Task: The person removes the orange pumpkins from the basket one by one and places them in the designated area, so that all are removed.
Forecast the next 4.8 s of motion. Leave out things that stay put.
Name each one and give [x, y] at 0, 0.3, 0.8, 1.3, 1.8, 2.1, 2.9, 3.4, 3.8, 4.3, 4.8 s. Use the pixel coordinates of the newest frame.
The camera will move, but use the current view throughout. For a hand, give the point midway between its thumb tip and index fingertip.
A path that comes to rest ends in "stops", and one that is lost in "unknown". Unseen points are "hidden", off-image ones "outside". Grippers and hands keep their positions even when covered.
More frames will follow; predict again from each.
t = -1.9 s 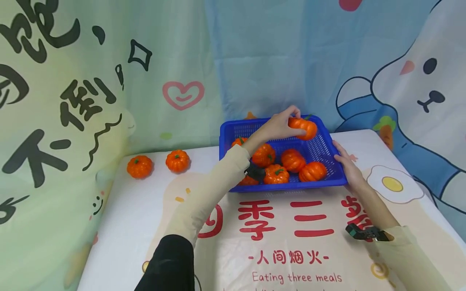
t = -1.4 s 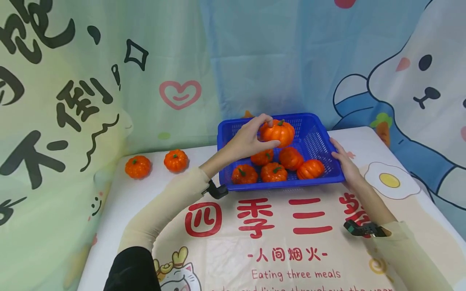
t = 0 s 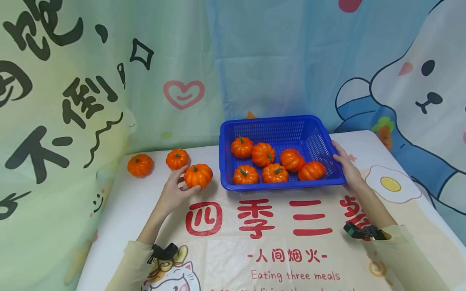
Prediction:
small orange pumpkin: [198, 176] [201, 180] [209, 165] [212, 158] stops
left hand: [203, 174] [206, 177] [214, 164] [217, 158] [216, 157] [216, 157] [209, 162] [212, 169] [217, 170] [225, 163] [249, 162]

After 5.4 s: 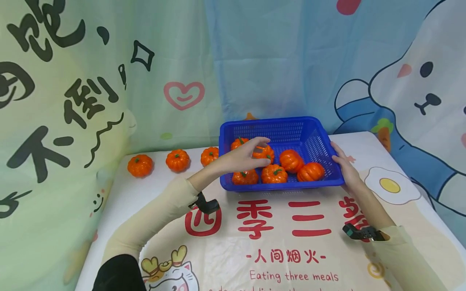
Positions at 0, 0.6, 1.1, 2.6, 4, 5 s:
small orange pumpkin: [291, 161] [291, 161] [292, 161] [284, 145] [238, 189] [225, 182]
left hand: [275, 150] [293, 128] [300, 150] [284, 142] [237, 187] [223, 177]

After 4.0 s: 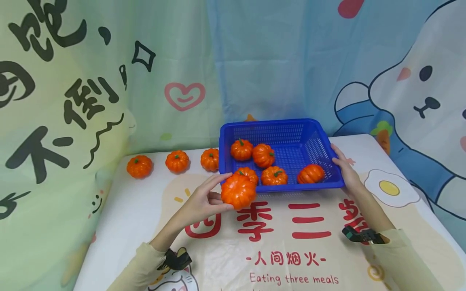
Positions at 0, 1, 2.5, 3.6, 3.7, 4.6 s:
small orange pumpkin: [239, 191] [226, 183] [198, 175] [172, 189] [161, 191] [135, 192]
left hand: [238, 189] [224, 178] [197, 166] [181, 185] [171, 187] [144, 189]

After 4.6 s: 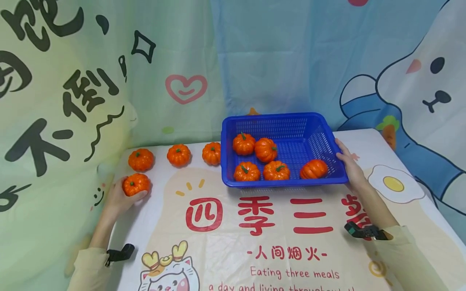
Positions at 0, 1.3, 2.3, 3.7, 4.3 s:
left hand: [145, 183] [136, 180] [208, 183] [291, 143] [323, 160]

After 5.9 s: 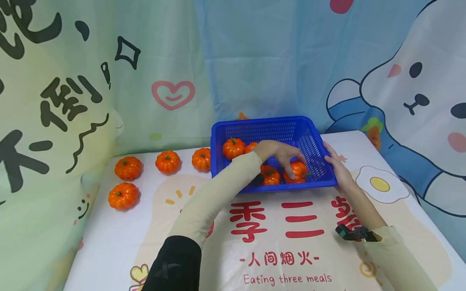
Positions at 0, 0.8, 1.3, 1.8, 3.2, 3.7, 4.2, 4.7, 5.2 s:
small orange pumpkin: [296, 172] [302, 163] [298, 196] [251, 204] [164, 191] stops
left hand: [304, 170] [307, 158] [298, 190] [254, 198] [171, 188] [172, 189] [173, 188] [171, 187] [177, 181]

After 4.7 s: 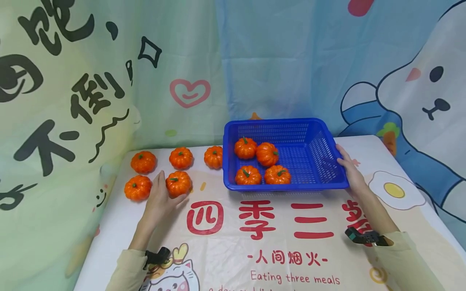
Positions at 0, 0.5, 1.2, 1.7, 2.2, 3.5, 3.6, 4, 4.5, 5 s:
small orange pumpkin: [267, 154] [267, 154] [267, 154] [267, 154] [267, 154] [274, 155] [274, 155] [275, 156] [276, 152] [275, 141]
left hand: [183, 182] [190, 177] [222, 171] [250, 160] [272, 135] [281, 154] [281, 154] [281, 154] [284, 150] [280, 139]

